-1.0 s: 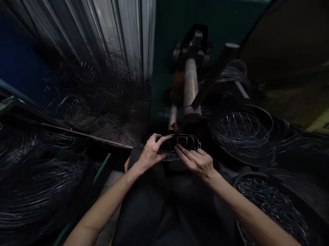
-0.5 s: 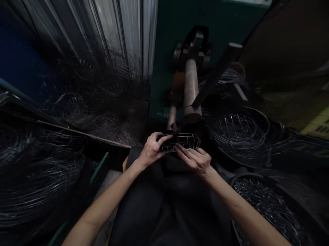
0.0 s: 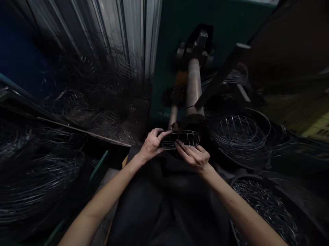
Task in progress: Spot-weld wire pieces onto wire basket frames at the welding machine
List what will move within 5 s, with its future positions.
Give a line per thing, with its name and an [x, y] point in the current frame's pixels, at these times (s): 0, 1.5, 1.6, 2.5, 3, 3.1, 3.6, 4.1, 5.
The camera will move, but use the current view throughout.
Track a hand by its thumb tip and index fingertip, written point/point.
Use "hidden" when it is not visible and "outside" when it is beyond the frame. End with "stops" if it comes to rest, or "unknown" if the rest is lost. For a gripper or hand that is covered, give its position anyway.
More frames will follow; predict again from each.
round wire basket frame: [179, 140] [148, 170] [147, 170] [167, 137] [152, 158] [153, 159] [156, 157] [152, 154] [153, 152]
left hand: [164, 146]/[171, 131] [129, 167]/[129, 148] [132, 159]/[135, 146] [146, 110]/[155, 114] [135, 139]/[141, 134] [136, 140]/[142, 135] [137, 136]/[148, 134] [136, 135]/[145, 135] [138, 138]/[141, 143]
right hand: [181, 149]/[174, 143] [174, 148]/[172, 146] [174, 148]/[172, 148] [187, 132]/[189, 133] [178, 133]/[176, 127] [177, 132]/[176, 127] [176, 132]/[177, 130] [179, 132]/[178, 130] [182, 137]/[182, 133]

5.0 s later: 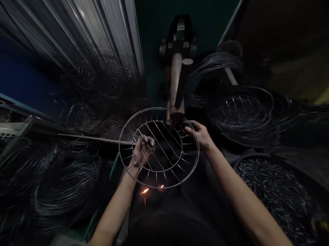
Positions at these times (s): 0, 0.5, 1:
left hand: [143, 137]/[147, 141] [146, 143]/[147, 148] [148, 147]/[149, 150]

